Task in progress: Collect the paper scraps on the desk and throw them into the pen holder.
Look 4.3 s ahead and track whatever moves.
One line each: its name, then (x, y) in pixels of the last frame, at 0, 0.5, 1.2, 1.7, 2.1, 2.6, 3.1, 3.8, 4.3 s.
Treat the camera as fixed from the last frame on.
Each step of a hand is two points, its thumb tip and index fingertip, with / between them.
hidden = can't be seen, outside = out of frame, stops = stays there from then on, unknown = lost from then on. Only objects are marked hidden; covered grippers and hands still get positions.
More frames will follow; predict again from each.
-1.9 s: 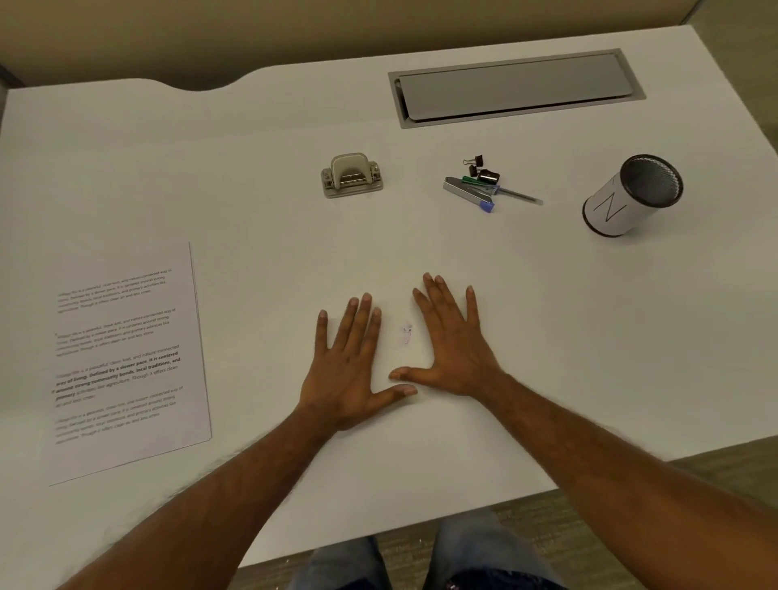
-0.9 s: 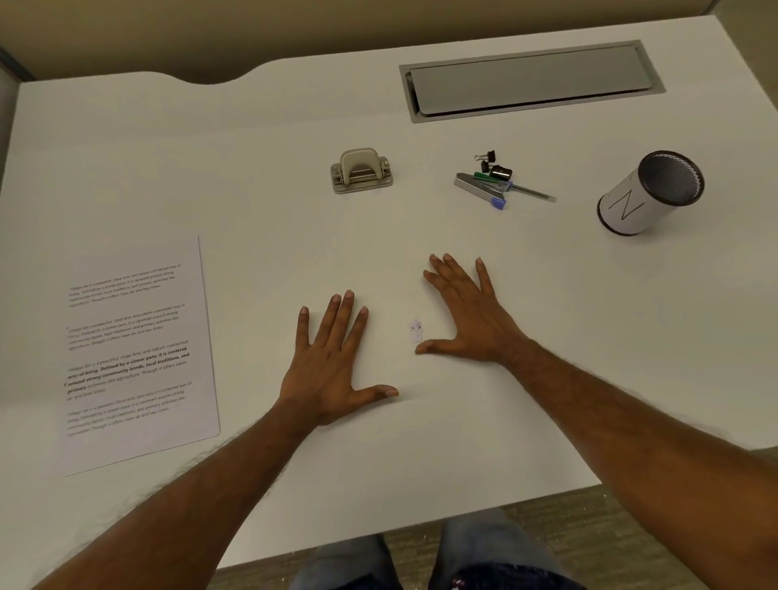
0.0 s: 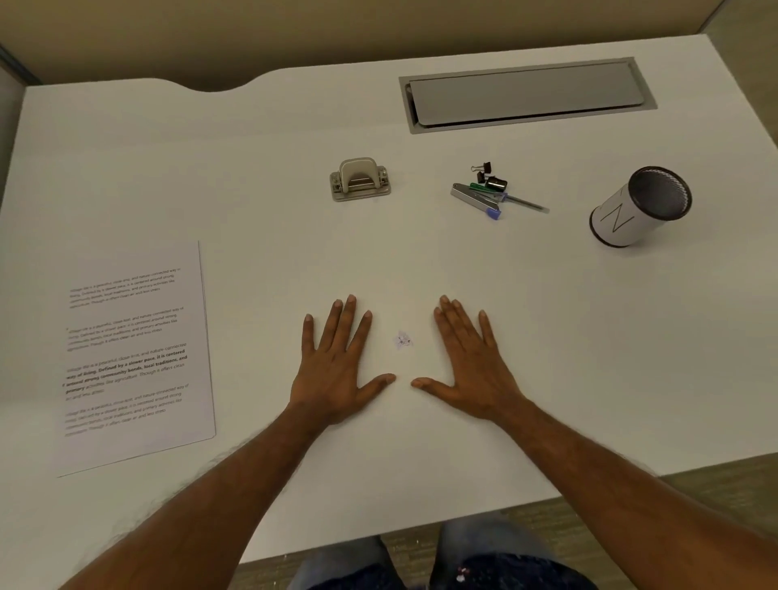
small white paper scraps: (404, 339) (404, 339) (404, 339) (404, 339) (409, 336) (415, 332) (421, 329) (435, 336) (425, 338)
left hand: (391, 370)/(365, 312) (379, 313)/(342, 266) (345, 352)/(316, 311) (355, 360)/(332, 320) (366, 352)/(347, 314) (367, 349)/(352, 316) (375, 352)/(366, 329) (405, 340)/(402, 340) (400, 335)/(403, 340)
right hand: (415, 376)/(441, 309) (409, 380)/(436, 310) (430, 330)/(438, 298) (428, 320)/(431, 298) (415, 360)/(385, 346) (421, 359)/(414, 358) (433, 331)/(427, 316) (440, 337)/(442, 323) (431, 342)/(435, 328)

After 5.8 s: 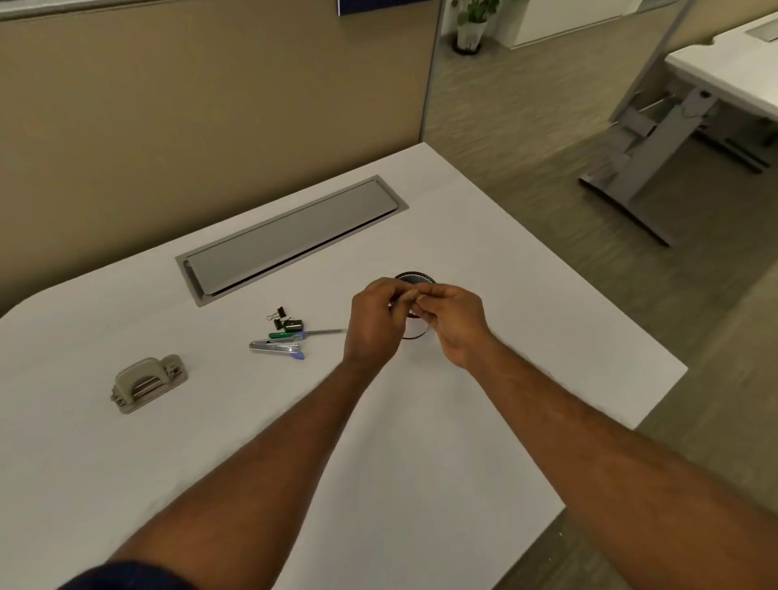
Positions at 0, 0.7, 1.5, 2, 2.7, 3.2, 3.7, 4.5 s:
left hand: (408, 293)/(415, 293) (408, 275)/(420, 274) (391, 276)/(409, 276) (379, 304)/(385, 301) (276, 446)/(271, 425) (183, 555)/(178, 522) outside/(177, 545) outside/(196, 539)
right hand: (415, 301)/(410, 291) (429, 277)/(420, 273) (428, 281)/(419, 276) (446, 272)/(422, 275) (374, 436)/(391, 387) (318, 473)/(353, 409) outside/(240, 519) (270, 579)/(279, 498)

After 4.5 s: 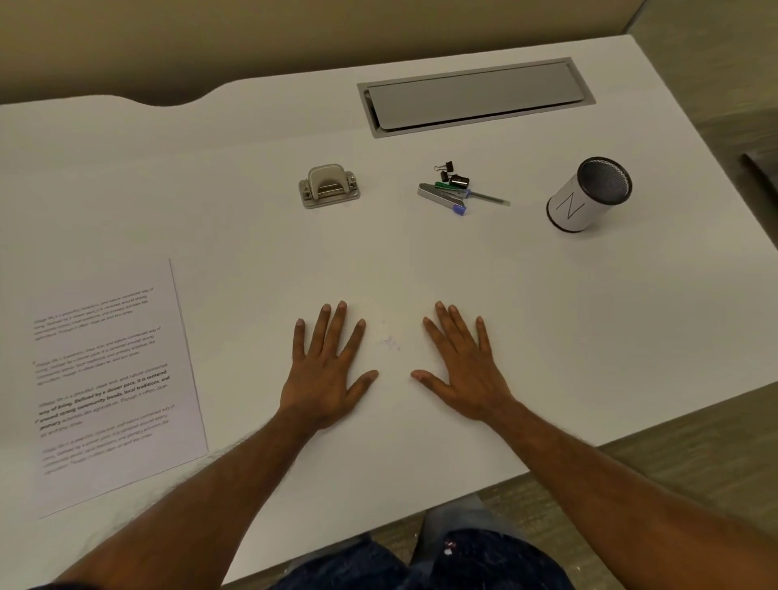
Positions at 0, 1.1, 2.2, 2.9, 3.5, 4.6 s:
few tiny white paper scraps: (391, 344) (391, 344) (391, 344) (386, 351) (382, 346) (538, 227)
left hand: (371, 368)/(358, 321) (353, 353)/(342, 306) (380, 355)/(375, 331) (383, 345)/(379, 344) (377, 340)/(375, 347) (540, 219)/(546, 226)
right hand: (417, 369)/(430, 316) (383, 349)/(386, 293) (413, 360)/(416, 313) (390, 353)/(391, 334) (388, 340)/(387, 344) (548, 223)/(536, 225)

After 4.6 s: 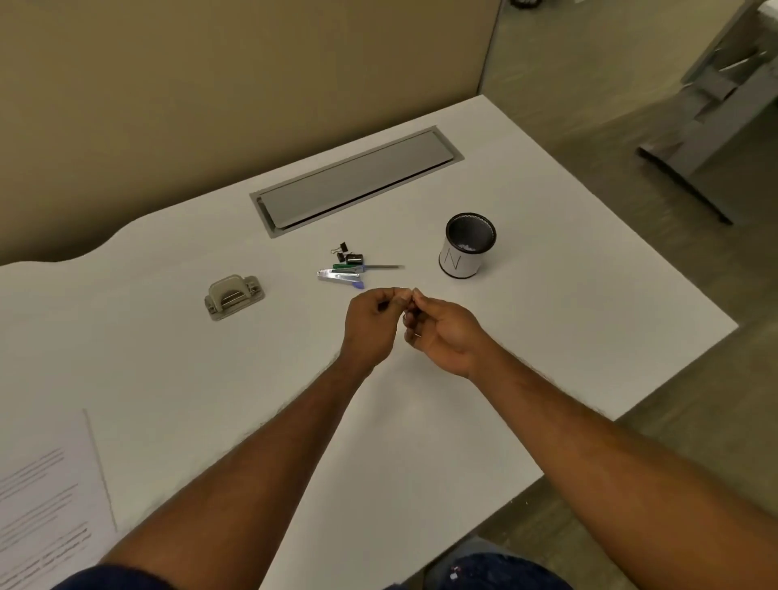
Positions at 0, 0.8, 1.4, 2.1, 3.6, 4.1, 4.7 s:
few tiny white paper scraps: (410, 296) (484, 210) hidden hidden hidden hidden hidden
left hand: (403, 292)/(413, 295) (468, 210)/(472, 212) (459, 216)/(473, 211) (459, 201)/(475, 208) (310, 491)/(260, 439) (327, 484)/(295, 423) (276, 471)/(260, 435)
right hand: (412, 293)/(402, 298) (496, 206)/(484, 211) (500, 206)/(488, 207) (506, 223)/(489, 221) (377, 405)/(379, 366) (354, 447)/(349, 410) (313, 442)/(316, 430)

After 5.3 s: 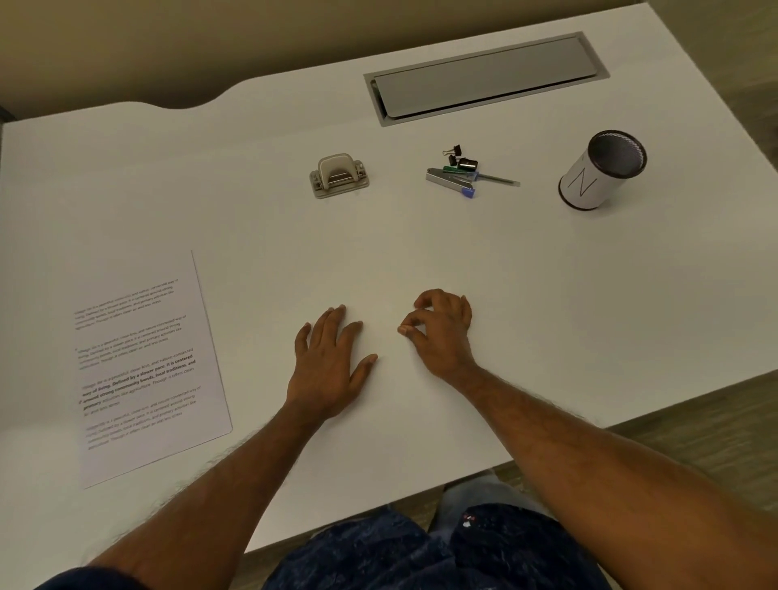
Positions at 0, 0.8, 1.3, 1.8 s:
tiny white paper scrap: (400, 331) (469, 285) (547, 217) (633, 132)
left hand: (370, 352)/(354, 326) (420, 321)/(416, 305) (504, 251)/(500, 231) (557, 210)/(552, 190)
right hand: (401, 327)/(404, 330) (478, 280)/(471, 282) (554, 213)/(550, 215) (646, 133)/(632, 135)

